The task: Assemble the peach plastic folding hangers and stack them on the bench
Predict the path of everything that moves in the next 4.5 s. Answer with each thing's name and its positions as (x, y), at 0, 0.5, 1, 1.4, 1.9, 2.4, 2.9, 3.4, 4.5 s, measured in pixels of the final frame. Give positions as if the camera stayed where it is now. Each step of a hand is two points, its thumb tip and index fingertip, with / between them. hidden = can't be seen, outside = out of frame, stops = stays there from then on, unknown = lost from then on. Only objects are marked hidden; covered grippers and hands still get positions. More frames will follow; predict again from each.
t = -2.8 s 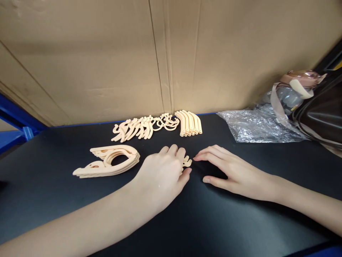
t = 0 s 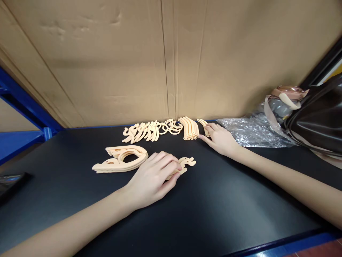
peach S-shaped hanger end piece: (183, 171) (182, 171) (184, 175) (193, 187) stops
peach S-shaped hanger end piece: (182, 163) (181, 163) (183, 167) (192, 180) (188, 184) stops
peach curved hanger arm: (206, 126) (206, 125) (208, 121) (192, 152) (188, 163) stops
peach curved hanger arm: (205, 128) (204, 123) (209, 120) (192, 149) (186, 158) stops
peach hanger hook: hidden hidden hidden hidden hidden (176, 123) (173, 117) (201, 170) (199, 140)
left hand: (178, 172)/(181, 173) (179, 173)/(181, 171) (178, 178)/(184, 174) (184, 193)/(193, 187) (183, 180)/(173, 188) (174, 176)/(168, 189) (165, 179)/(165, 190) (174, 166)/(180, 157) (175, 165)/(175, 164)
right hand: (200, 135)/(202, 126) (205, 128)/(210, 124) (209, 126)/(213, 122) (202, 156)/(203, 150) (188, 153)/(191, 149) (174, 125)/(177, 126) (175, 120)/(175, 121) (194, 161)/(197, 167) (198, 147)/(194, 145)

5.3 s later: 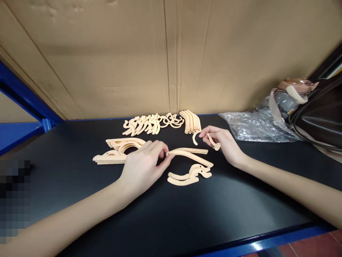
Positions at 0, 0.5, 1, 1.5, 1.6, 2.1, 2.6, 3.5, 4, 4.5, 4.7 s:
peach curved hanger arm: (191, 156) (183, 172) (175, 162) (165, 167) (166, 167) (170, 168) (171, 167) (169, 166) stops
peach hanger hook: (203, 133) (197, 137) (195, 140) (193, 146) (193, 145) (193, 146) (191, 152) (194, 146) (195, 146) (199, 142) (198, 141)
left hand: (171, 154)/(165, 155) (172, 145)/(171, 148) (176, 164)/(179, 162) (175, 171)/(171, 178) (175, 171)/(173, 176) (181, 177)/(185, 176) (183, 173)/(185, 170) (182, 170)/(185, 170) (181, 169)/(184, 170) (181, 170)/(181, 173) (181, 169)/(181, 171)
right hand: (209, 135)/(202, 139) (202, 142)/(197, 142) (195, 150)/(195, 149) (193, 160)/(187, 153) (193, 160)/(188, 153) (194, 158)/(190, 155) (193, 166)/(190, 166) (195, 161)/(192, 159) (194, 161)/(190, 160) (196, 158)/(192, 159) (196, 158)/(192, 158)

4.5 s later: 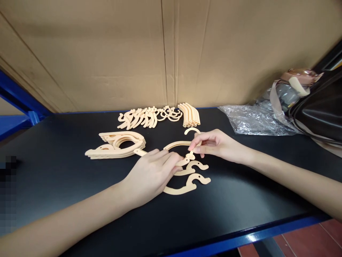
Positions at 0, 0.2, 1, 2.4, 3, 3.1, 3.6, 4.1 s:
peach hanger hook: (197, 135) (197, 134) (195, 139) (198, 135) (199, 135) (199, 135) (198, 136) (181, 120)
left hand: (179, 164)/(178, 167) (178, 163)/(179, 165) (178, 163)/(180, 163) (178, 163)/(180, 162) (176, 164)/(185, 156) (177, 164)/(184, 157) (177, 164)/(183, 157) (171, 154)/(175, 138)
right hand: (194, 152)/(190, 152) (194, 151)/(190, 152) (193, 155)/(189, 156) (192, 155)/(189, 155) (191, 155)/(188, 155) (191, 155)/(188, 155) (190, 154)/(187, 156) (196, 143)/(192, 120)

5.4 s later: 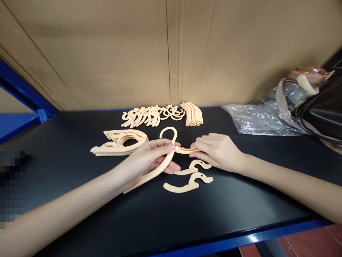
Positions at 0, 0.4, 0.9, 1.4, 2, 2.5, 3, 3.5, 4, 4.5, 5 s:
peach curved hanger arm: (154, 173) (155, 174) (155, 174) (156, 173) (157, 171) (156, 173) (162, 172) (173, 173) (187, 152) (190, 155) (192, 158)
peach curved hanger arm: (192, 151) (193, 152) (194, 158) (195, 156) (196, 155) (196, 149) (187, 140) (185, 138) (188, 131) (188, 137) (188, 143)
peach hanger hook: (174, 133) (174, 132) (176, 132) (178, 130) (178, 131) (184, 140) (184, 140) (182, 139) (189, 135) (188, 141) (189, 146)
left hand: (177, 146)/(181, 147) (179, 148)/(179, 151) (183, 152)/(176, 158) (180, 149)/(187, 156) (182, 151)/(187, 154) (185, 158)/(186, 172) (185, 159)/(183, 172) (186, 161)/(189, 162) (183, 154)/(183, 151) (177, 157)/(185, 152) (180, 162)/(186, 158)
right hand: (191, 155)/(196, 153) (192, 156)/(197, 152) (192, 162)/(197, 157) (192, 158)/(197, 158) (192, 159)/(199, 161) (190, 159)/(194, 150) (190, 158)/(186, 152) (191, 153)/(189, 150) (198, 139)/(198, 139) (200, 139)/(198, 140) (195, 145)/(193, 143)

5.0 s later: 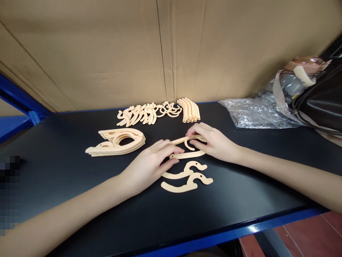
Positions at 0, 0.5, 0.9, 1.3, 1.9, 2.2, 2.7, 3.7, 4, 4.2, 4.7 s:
peach S-shaped hanger end piece: (186, 172) (186, 172) (186, 172) (187, 172) (178, 158) (173, 147) (173, 153) (169, 150) (167, 155) (165, 155) (168, 156)
left hand: (177, 159)/(183, 154) (180, 163)/(179, 160) (176, 156)/(172, 160) (183, 176)/(173, 175) (174, 157)/(171, 162) (164, 142)/(163, 150) (172, 150)/(167, 152) (169, 151)/(163, 162) (179, 162)/(159, 165) (179, 161)/(159, 164) (179, 159)/(165, 162)
right hand: (193, 141)/(190, 140) (195, 139)/(189, 143) (195, 139)/(189, 139) (191, 151)/(193, 152) (191, 157)/(195, 155) (191, 154)/(189, 148) (191, 152)/(189, 151) (188, 158)/(187, 157) stops

